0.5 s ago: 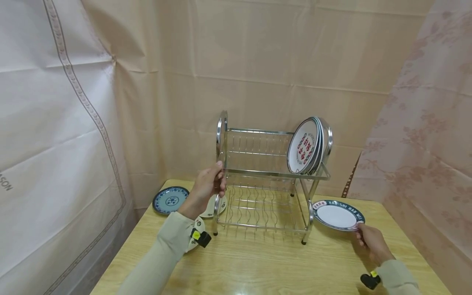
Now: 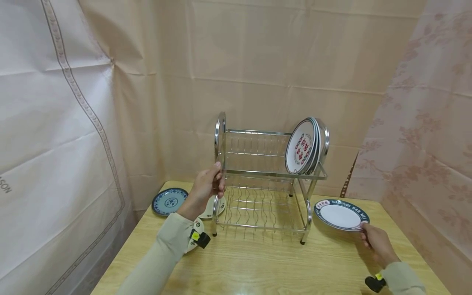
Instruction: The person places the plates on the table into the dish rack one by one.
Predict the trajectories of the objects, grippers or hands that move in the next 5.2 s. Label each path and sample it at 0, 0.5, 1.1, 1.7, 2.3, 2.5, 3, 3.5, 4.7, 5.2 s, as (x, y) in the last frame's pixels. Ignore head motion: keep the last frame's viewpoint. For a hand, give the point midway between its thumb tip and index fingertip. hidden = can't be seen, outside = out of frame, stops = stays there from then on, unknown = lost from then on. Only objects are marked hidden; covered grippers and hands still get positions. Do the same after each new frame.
white plate with teal lettered rim: (341, 216) (344, 216) (346, 213) (348, 209) (352, 204) (354, 202) (358, 196) (361, 194) (368, 188) (370, 185)
right hand: (360, 227) (364, 228) (366, 226) (369, 222) (375, 215) (378, 215) (382, 209) (388, 207) (394, 202) (395, 199)

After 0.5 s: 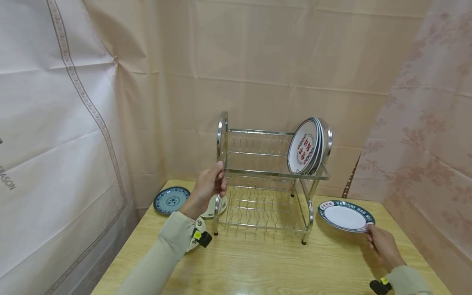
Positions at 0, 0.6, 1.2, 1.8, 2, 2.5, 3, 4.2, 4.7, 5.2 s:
white plate with teal lettered rim: (346, 216) (348, 214) (350, 210) (354, 205) (357, 203) (360, 197) (364, 195) (370, 189) (372, 186) (376, 183)
right hand: (366, 229) (368, 227) (372, 223) (377, 216) (380, 216) (385, 210) (391, 208) (397, 203) (398, 200) (403, 197)

